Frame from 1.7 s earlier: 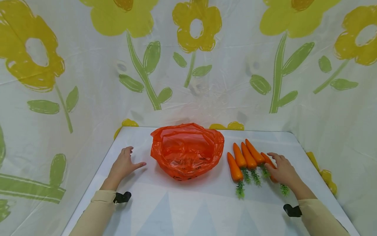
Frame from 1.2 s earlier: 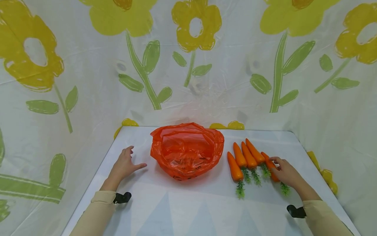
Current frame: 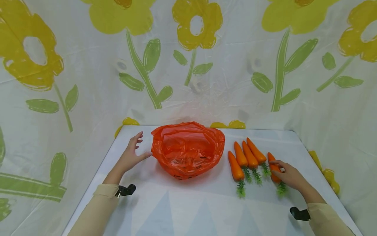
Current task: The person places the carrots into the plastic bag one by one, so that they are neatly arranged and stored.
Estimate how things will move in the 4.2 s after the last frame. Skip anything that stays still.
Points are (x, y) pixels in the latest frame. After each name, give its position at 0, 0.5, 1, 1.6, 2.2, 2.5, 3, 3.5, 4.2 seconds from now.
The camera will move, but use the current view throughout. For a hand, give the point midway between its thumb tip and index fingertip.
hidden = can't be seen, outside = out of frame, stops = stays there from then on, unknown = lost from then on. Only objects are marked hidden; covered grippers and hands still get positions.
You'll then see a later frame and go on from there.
orange toy carrot with green leaves: (274, 168) (274, 168) (274, 168) (275, 165) (273, 161) (270, 159) (264, 156) (258, 155) (252, 153)
left hand: (146, 142) (158, 143) (159, 144) (158, 145) (159, 146) (160, 146) (160, 147) stops
right hand: (271, 168) (271, 168) (272, 168) (272, 165) (270, 161) (267, 159) (261, 155) (256, 154) (251, 152)

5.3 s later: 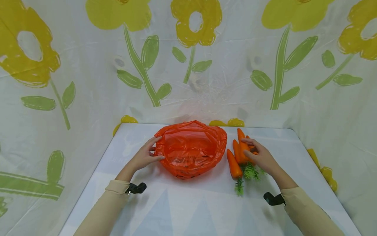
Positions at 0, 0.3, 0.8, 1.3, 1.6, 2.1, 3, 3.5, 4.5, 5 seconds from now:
orange toy carrot with green leaves: (244, 146) (242, 145) (239, 144) (236, 139) (234, 138) (227, 137) (216, 140) (211, 142) (201, 143) (197, 145)
red plastic bag: (191, 149) (192, 150) (193, 150) (194, 151) (195, 151) (195, 151) (198, 152) stops
left hand: (162, 147) (163, 147) (165, 148) (166, 148) (167, 148) (168, 149) (170, 149) stops
right hand: (241, 145) (239, 144) (236, 143) (234, 139) (231, 138) (224, 138) (213, 140) (207, 141) (198, 142) (192, 142)

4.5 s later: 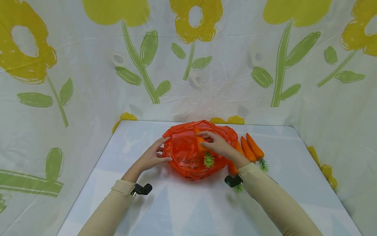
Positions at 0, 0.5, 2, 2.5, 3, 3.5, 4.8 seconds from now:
orange toy carrot with green leaves: (201, 141) (197, 143) (186, 147) (184, 151) (182, 154) stops
right hand: (197, 139) (192, 140) (181, 146) (179, 149) (176, 153) (176, 155) (177, 156)

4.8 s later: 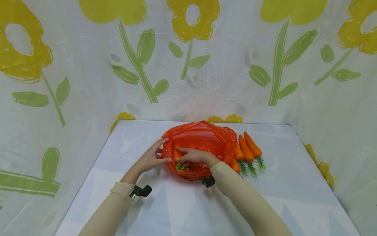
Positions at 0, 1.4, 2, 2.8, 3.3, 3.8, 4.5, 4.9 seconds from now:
right hand: (175, 155) (174, 158) (175, 157) (179, 156) (181, 153) (186, 150) (195, 148) (202, 145)

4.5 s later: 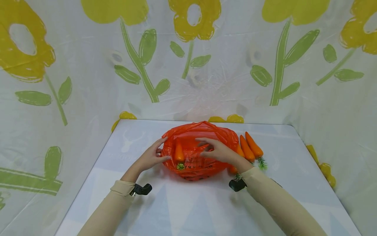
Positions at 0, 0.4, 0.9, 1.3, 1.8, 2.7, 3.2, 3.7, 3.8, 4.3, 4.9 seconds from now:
right hand: (196, 147) (203, 145) (212, 142) (217, 140) (226, 140) (238, 141) (244, 141) (251, 142) (252, 142) (255, 145) (254, 149)

